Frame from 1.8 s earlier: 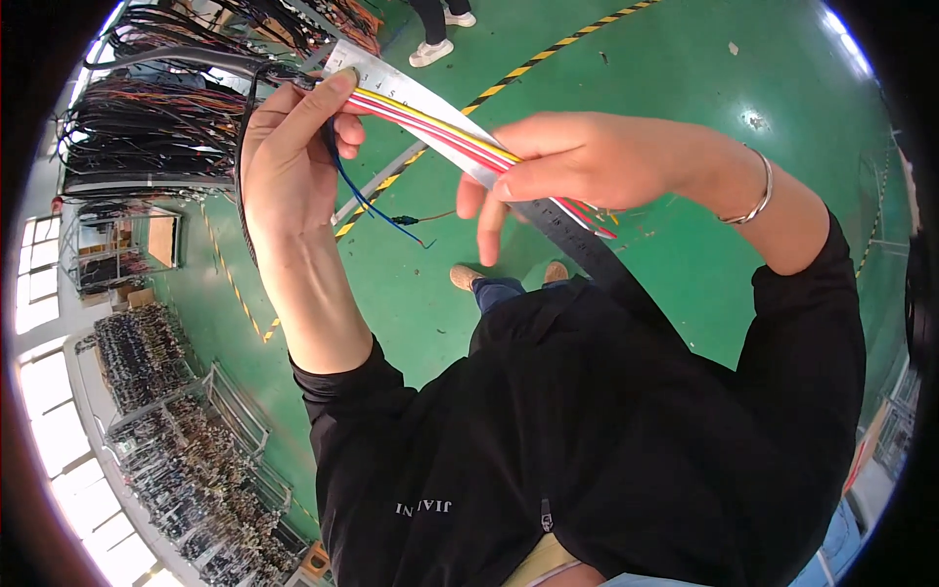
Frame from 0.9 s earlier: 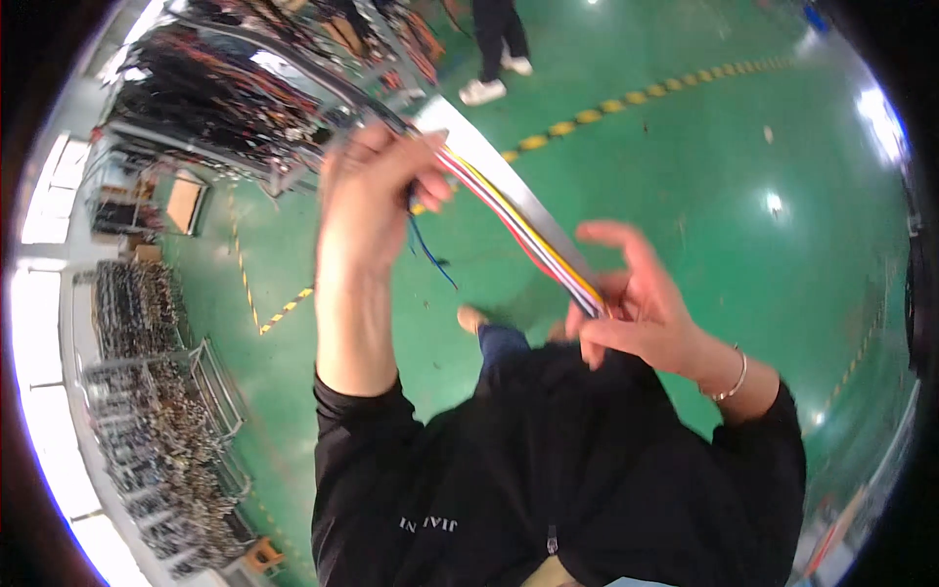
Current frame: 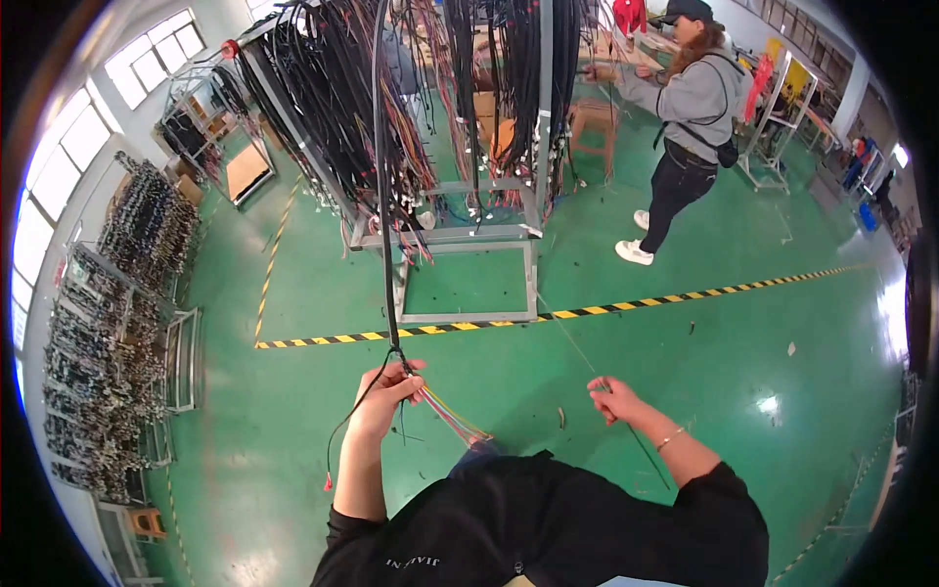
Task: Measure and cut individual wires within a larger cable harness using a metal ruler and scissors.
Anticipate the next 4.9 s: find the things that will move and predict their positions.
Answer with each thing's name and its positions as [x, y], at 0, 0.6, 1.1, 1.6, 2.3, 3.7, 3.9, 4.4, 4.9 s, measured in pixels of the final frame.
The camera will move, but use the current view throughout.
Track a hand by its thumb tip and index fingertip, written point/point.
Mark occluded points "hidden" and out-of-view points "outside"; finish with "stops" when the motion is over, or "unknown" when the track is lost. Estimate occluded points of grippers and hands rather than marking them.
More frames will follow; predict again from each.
black cable harness with colored wires: [395, 340] [378, 321] [382, 320] [399, 306] [408, 315] [473, 373] [490, 397] [504, 419] [429, 397]
long metal ruler: [605, 389] [525, 264] [513, 240] [504, 224] stops
black-handled scissors: hidden hidden hidden outside outside [654, 444] [650, 396] [607, 465] [634, 451]
left hand: [418, 379]/[423, 365] [385, 351]/[389, 344] [391, 340]/[395, 339] [401, 341]/[405, 341] [409, 350]/[408, 348] [474, 416]/[484, 402] [490, 435]/[501, 424] [516, 464]/[514, 450] [443, 428]/[455, 428]
right hand: [592, 392]/[592, 399] [519, 265]/[527, 250] [502, 232]/[512, 222] [570, 254]/[576, 256] outside [547, 436]/[552, 396] [542, 425]/[564, 385] [539, 490]/[555, 465] [518, 465]/[529, 457]

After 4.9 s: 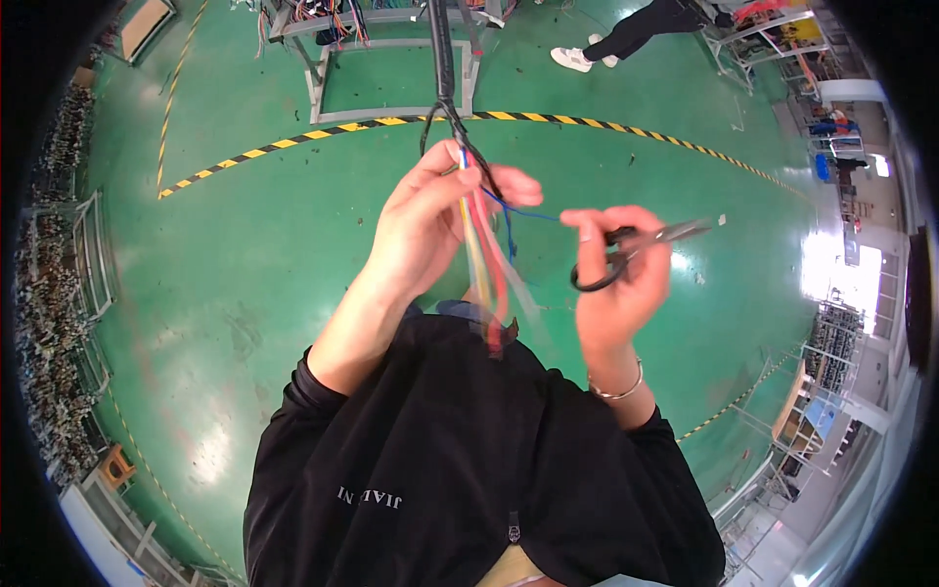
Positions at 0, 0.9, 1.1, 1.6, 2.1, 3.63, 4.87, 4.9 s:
black cable harness with colored wires: [450, 117] [339, 115] [337, 115] [366, 143] [381, 150] [457, 155] [462, 114] [465, 115]
black-handled scissors: [638, 247] [539, 158] [531, 193] [604, 240] [615, 207] [633, 148] [618, 161] [620, 162]
left hand: [472, 164]/[490, 165] [351, 158]/[355, 140] [348, 165]/[346, 135] [374, 226]/[353, 168] [380, 222]/[365, 175] [492, 231]/[447, 219] [440, 201]/[492, 151] [450, 193]/[499, 144]
right hand: [582, 223]/[602, 209] [405, 165]/[416, 132] [410, 207]/[411, 193] [511, 277]/[499, 268] [513, 215]/[543, 194] [527, 137]/[577, 103] [582, 162]/[595, 141] [581, 166]/[593, 145]

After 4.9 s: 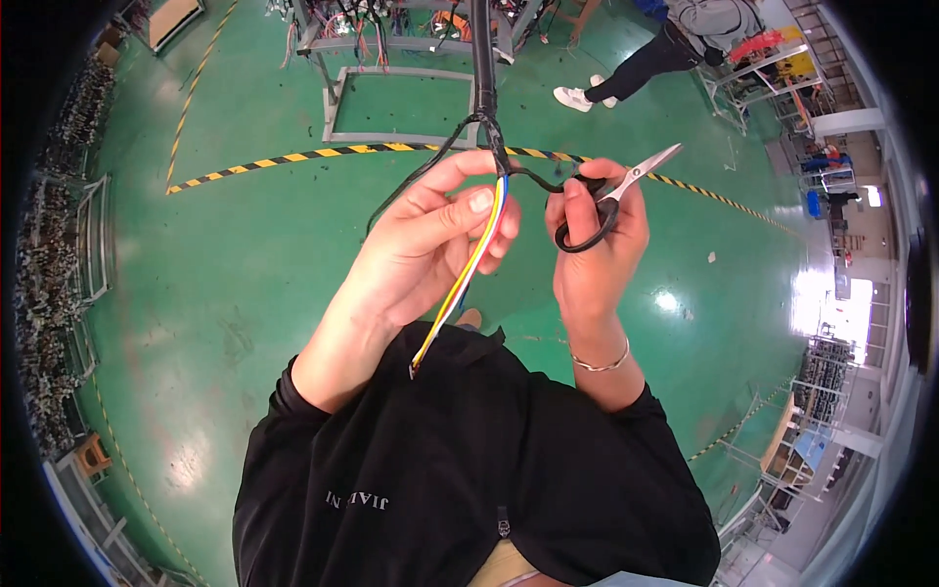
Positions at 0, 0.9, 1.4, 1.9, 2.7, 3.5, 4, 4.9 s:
black cable harness with colored wires: [491, 132] [408, 110] [417, 142] [458, 160] [490, 119] [497, 118] [517, 114] [513, 208]
black-handled scissors: [612, 194] [491, 108] [538, 76] [516, 96] [570, 219] [553, 205] [547, 230] [569, 257]
left hand: [478, 187]/[516, 157] [414, 160]/[398, 149] [398, 216]/[413, 186] [426, 246]/[449, 219] [457, 195]/[459, 164] [462, 161]/[438, 113] [472, 169]/[460, 140] [479, 162]/[469, 158]
right hand: [577, 180]/[587, 165] [442, 132]/[453, 97] [484, 103]/[488, 73] [506, 108]/[490, 94] [500, 219]/[531, 167] [534, 216]/[512, 198] [552, 244]/[516, 227] [536, 282]/[519, 261]

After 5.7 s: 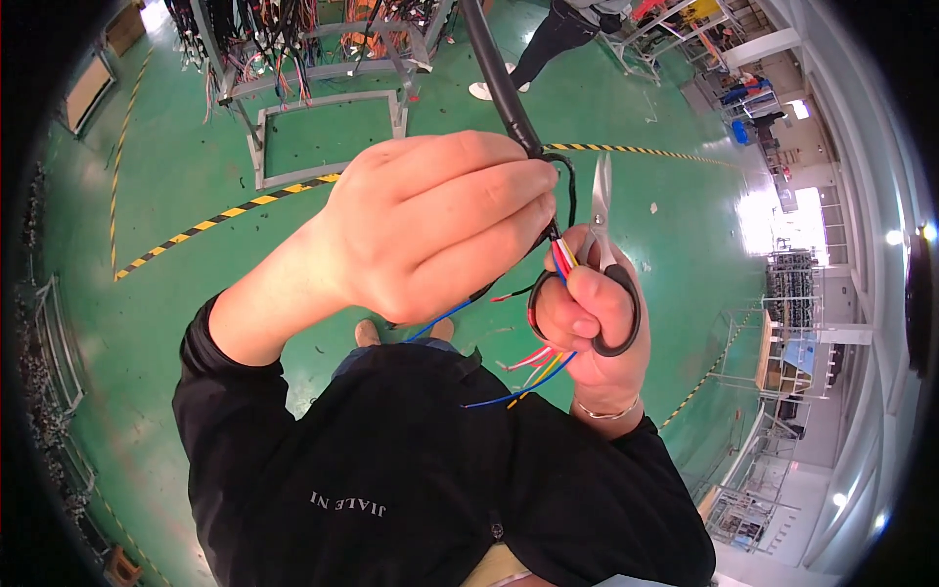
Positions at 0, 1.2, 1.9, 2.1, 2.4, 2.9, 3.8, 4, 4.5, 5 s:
black cable harness with colored wires: [534, 153] [486, 174] [504, 190] [502, 184] [395, 173] [324, 166] [314, 172] [317, 168] [326, 175] [333, 162]
black-handled scissors: [597, 252] [552, 267] [551, 278] [563, 268] [596, 254] [515, 217] [392, 214] [400, 210] [408, 173] [450, 238]
left hand: [496, 192]/[534, 190] [457, 189]/[499, 196] [453, 237]/[500, 216] [475, 235]/[504, 212] [381, 223]/[429, 219] [331, 209]/[369, 207] [338, 236]/[304, 226] [336, 231]/[301, 223] [338, 236]/[314, 218] [328, 234]/[363, 211]
right hand: [584, 270]/[556, 266] [526, 302]/[500, 278] [556, 300]/[510, 297] [547, 298]/[519, 283] [545, 264]/[594, 241] [513, 271]/[526, 228] [453, 264]/[418, 215] [463, 261]/[422, 213] [449, 231]/[404, 139] [464, 302]/[438, 280]

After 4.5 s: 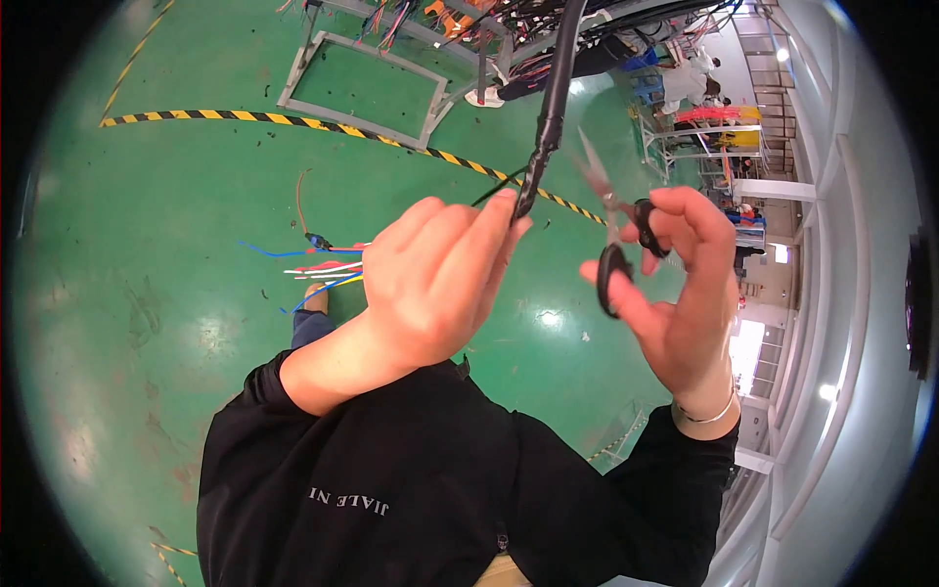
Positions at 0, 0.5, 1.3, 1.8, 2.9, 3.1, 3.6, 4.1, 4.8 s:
black cable harness with colored wires: [538, 164] [551, 159] [572, 191] [565, 196] [559, 212] [566, 211] [570, 209] [535, 180] [590, 237]
black-handled scissors: [616, 217] [598, 277] [548, 334] [538, 338] [546, 343] [545, 341] [543, 336] [635, 257] [648, 218]
left hand: [503, 220]/[505, 193] [517, 219]/[540, 214] [534, 265]/[551, 251] [520, 271]/[542, 251] [536, 299]/[538, 276] [539, 296]/[541, 274] [545, 297]/[546, 276] [491, 237]/[520, 279] [501, 271]/[523, 257]
right hand: [605, 273]/[652, 203] [611, 335]/[552, 301] [579, 382]/[516, 368] [579, 393]/[509, 372] [550, 383]/[525, 384] [550, 377]/[517, 370] [539, 375]/[512, 352] [604, 251]/[591, 228] [614, 221]/[604, 172]

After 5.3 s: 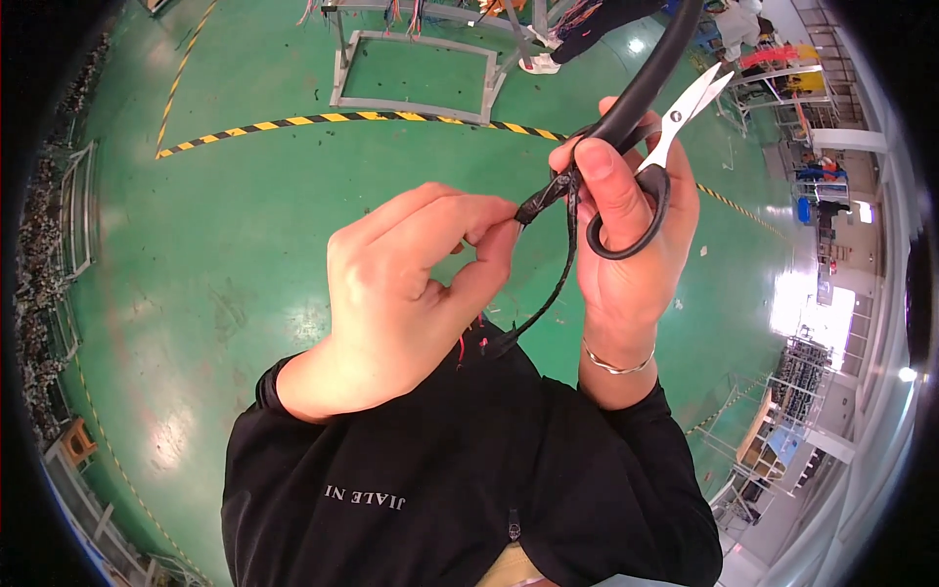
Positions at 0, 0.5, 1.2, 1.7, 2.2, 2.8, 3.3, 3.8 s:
black cable harness with colored wires: [563, 182] [563, 180] [559, 155] [536, 142] [508, 69] [502, 51] [518, 72] [532, 84]
black-handled scissors: [657, 151] [654, 146] [626, 126] [604, 102] [649, 160] [614, 127] [617, 140] [631, 144]
left hand: [491, 233]/[499, 215] [484, 204]/[484, 196] [480, 201]/[525, 230] [447, 189]/[489, 142] [442, 160]/[468, 112] [429, 192]/[444, 137] [442, 189]/[462, 149] [449, 181]/[472, 148]
right hand: [589, 147]/[608, 105] [599, 157]/[594, 95] [589, 134]/[567, 82] [570, 124]/[547, 67] [603, 179]/[674, 100] [631, 178]/[628, 40] [654, 180]/[643, 55] [676, 184]/[668, 91]

